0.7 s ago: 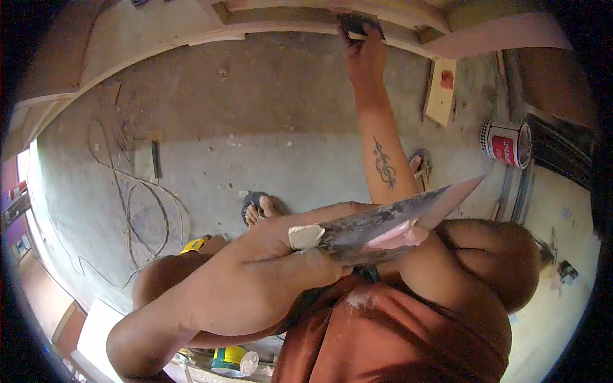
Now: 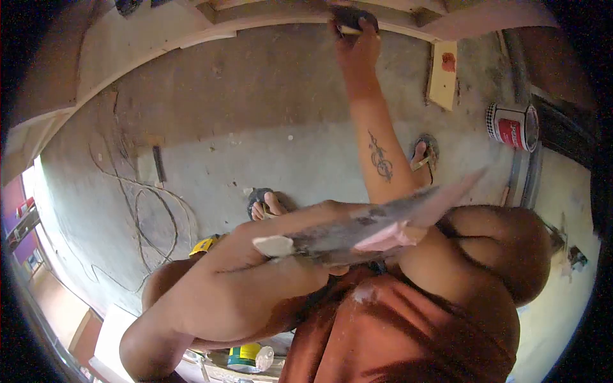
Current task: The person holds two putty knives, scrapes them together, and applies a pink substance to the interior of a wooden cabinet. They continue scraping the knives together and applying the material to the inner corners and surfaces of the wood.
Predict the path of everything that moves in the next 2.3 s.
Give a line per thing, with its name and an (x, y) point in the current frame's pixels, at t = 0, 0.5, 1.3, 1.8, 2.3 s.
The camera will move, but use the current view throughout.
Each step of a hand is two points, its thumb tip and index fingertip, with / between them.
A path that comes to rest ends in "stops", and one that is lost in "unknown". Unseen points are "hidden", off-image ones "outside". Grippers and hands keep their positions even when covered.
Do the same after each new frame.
wide metal putty knife with pink filler: (374, 230) (248, 110) (261, 147) (268, 129) (283, 102)
small dark putty knife: (353, 19) (315, 91) (313, 44) (313, 26) (339, 75)
left hand: (325, 283)/(367, 230) (213, 98)/(235, 80) (227, 132)/(249, 117) (237, 116)/(256, 103) (245, 88)/(267, 76)
right hand: (363, 17)/(361, 8) (309, 100)/(306, 75) (302, 16)/outside (322, 46)/(316, 18) (327, 91)/(334, 65)

